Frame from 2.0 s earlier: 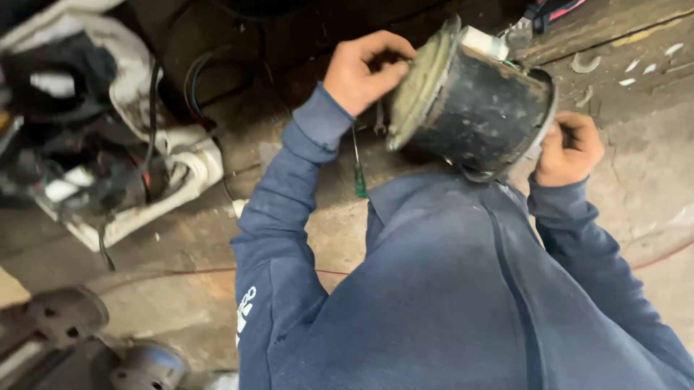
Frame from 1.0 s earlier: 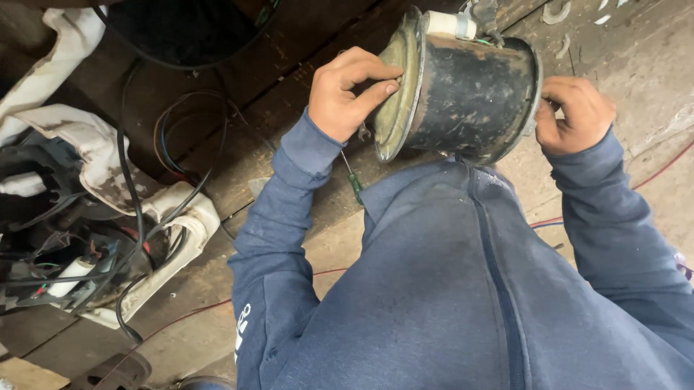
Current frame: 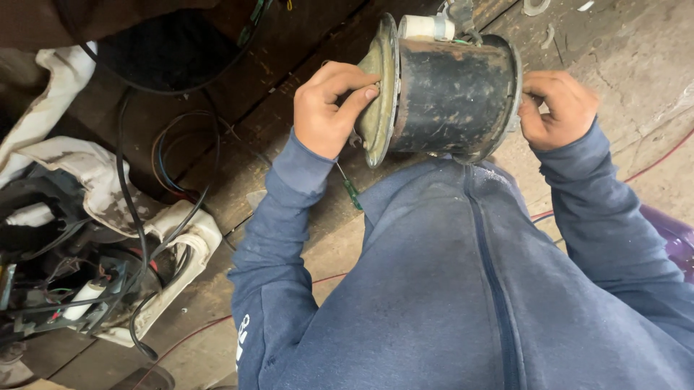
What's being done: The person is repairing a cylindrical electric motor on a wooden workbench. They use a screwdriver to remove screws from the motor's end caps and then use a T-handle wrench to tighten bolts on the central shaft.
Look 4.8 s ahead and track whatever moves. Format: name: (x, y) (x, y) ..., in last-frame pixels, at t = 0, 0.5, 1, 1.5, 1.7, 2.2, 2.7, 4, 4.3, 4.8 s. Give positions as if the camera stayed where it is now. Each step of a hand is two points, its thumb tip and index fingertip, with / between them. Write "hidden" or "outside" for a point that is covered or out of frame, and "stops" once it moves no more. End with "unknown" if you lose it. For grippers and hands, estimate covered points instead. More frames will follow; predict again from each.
black cylindrical electric motor: (445, 95) (443, 96) (443, 98) (443, 96) (444, 97) (445, 96) (444, 96) (436, 94) (432, 100) (463, 81)
left hand: (375, 86)/(378, 81) (374, 90)/(377, 81) (370, 96)/(369, 86) (375, 93)/(376, 87) (374, 96)/(376, 77) (380, 87)/(379, 84) (373, 102)/(371, 89) (338, 80)/(334, 73) (350, 77)/(340, 114) (380, 122)/(367, 43)
right hand: (525, 90)/(524, 87) (521, 92)/(520, 87) (519, 92)/(519, 89) (519, 92)/(519, 87) (518, 91)/(521, 88) (516, 92)/(514, 90) (501, 102)/(499, 119) (515, 93)/(507, 43) (498, 109)/(492, 51) (499, 148)/(537, 75)

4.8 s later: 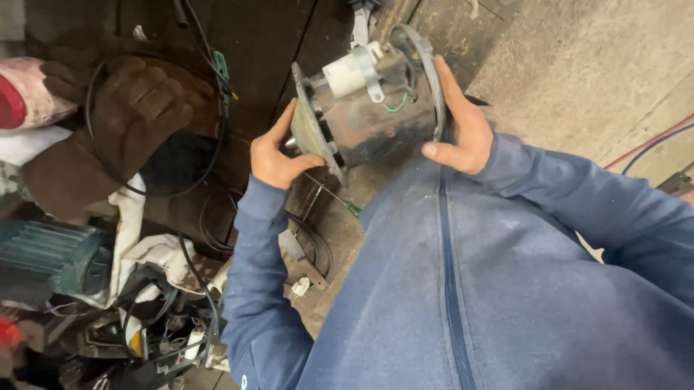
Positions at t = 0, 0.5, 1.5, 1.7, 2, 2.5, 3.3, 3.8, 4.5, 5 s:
black cylindrical electric motor: (369, 106) (372, 117) (397, 111) stops
long thin through-bolt: hidden hidden outside outside outside outside (573, 51) (487, 80) (481, 79) (491, 83)
left hand: (321, 164)/(293, 104) (331, 174)/(295, 112) (551, 129)/(524, 105) (617, 24)/(587, 1) (623, 7)/outside outside/(608, 22) (531, 75)/(553, 99) (475, 93)/(475, 69) (457, 91)/(469, 69) (444, 96)/(457, 70)
right hand: (427, 150)/(442, 66) (448, 145)/(450, 103) outside outside/(577, 10) outside outside (601, 17)/(593, 14) (527, 64)/(520, 73) (539, 61)/(533, 60) (544, 71)/(536, 71)

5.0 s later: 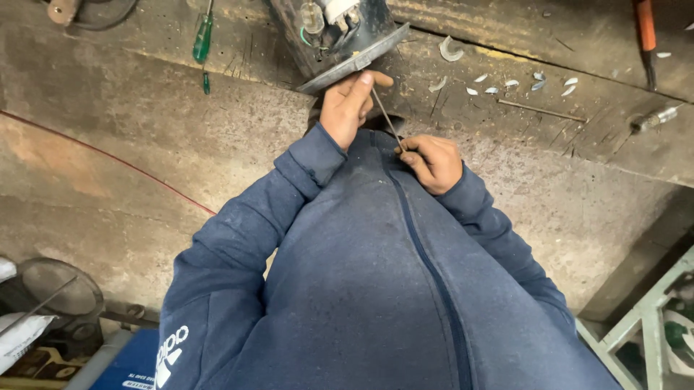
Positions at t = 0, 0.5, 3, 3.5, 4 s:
black cylindrical electric motor: (338, 35) (338, 35) (337, 44) (338, 44) (324, 19)
long thin through-bolt: (386, 117) (376, 94) hidden hidden hidden
right hand: (403, 153)/(401, 151) (379, 102)/(376, 102) (367, 81)/(367, 90) (364, 82)/(371, 92) (363, 62)/(382, 69)

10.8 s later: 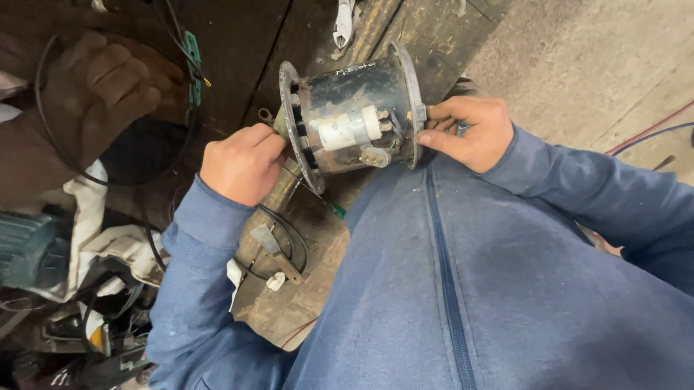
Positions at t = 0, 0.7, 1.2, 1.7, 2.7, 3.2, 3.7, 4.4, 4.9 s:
black cylindrical electric motor: (352, 119) (351, 116) (351, 114) (349, 114) (360, 128) (360, 108) (362, 137) (397, 181) (397, 181)
long thin through-bolt: outside outside outside outside outside outside outside outside (531, 74)
left hand: (277, 149)/(272, 153) (276, 146)/(273, 144) (276, 139)/(276, 143) (267, 140)/(273, 148) (304, 127)/(290, 94) (319, 163)/(300, 136) (333, 178)/(301, 164) (449, 182)/(431, 169) (522, 97)/(500, 75)
right hand: (417, 135)/(429, 114) (417, 133)/(428, 117) (417, 131)/(428, 117) (419, 131)/(428, 114) (421, 140)/(400, 74) (427, 154)/(419, 122) (479, 43)/(475, 24) outside (558, 36)/(546, 47)

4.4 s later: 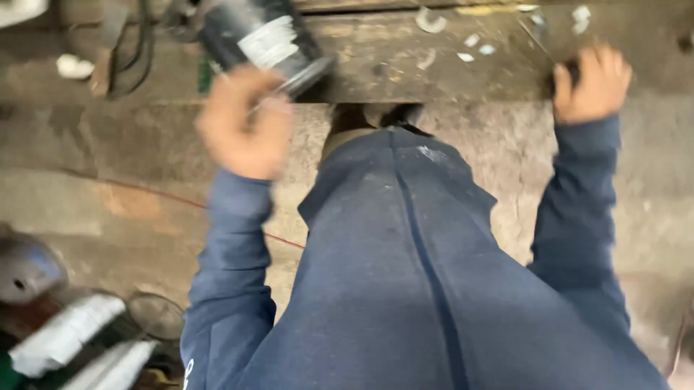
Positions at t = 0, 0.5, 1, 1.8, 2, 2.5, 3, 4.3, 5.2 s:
long thin through-bolt: (537, 41) (397, 139) (396, 132) (405, 138) (419, 124) (409, 132) (366, 147) (289, 151) (253, 127)
left hand: (280, 98)/(280, 76) (382, 124)/(387, 96) (377, 125)/(378, 130) (409, 148)/(418, 122) (420, 135)/(424, 124) (396, 118)/(408, 100) (348, 126)/(339, 145) (290, 136)/(312, 140) (257, 173)/(273, 168)
right hand: (549, 69)/(567, 68) (436, 129)/(427, 132) (426, 129)/(430, 123) (413, 137)/(421, 132) (427, 134)/(432, 102) (432, 139)/(427, 152) (401, 145)/(404, 153) (338, 190)/(340, 188) (294, 148)/(299, 145)

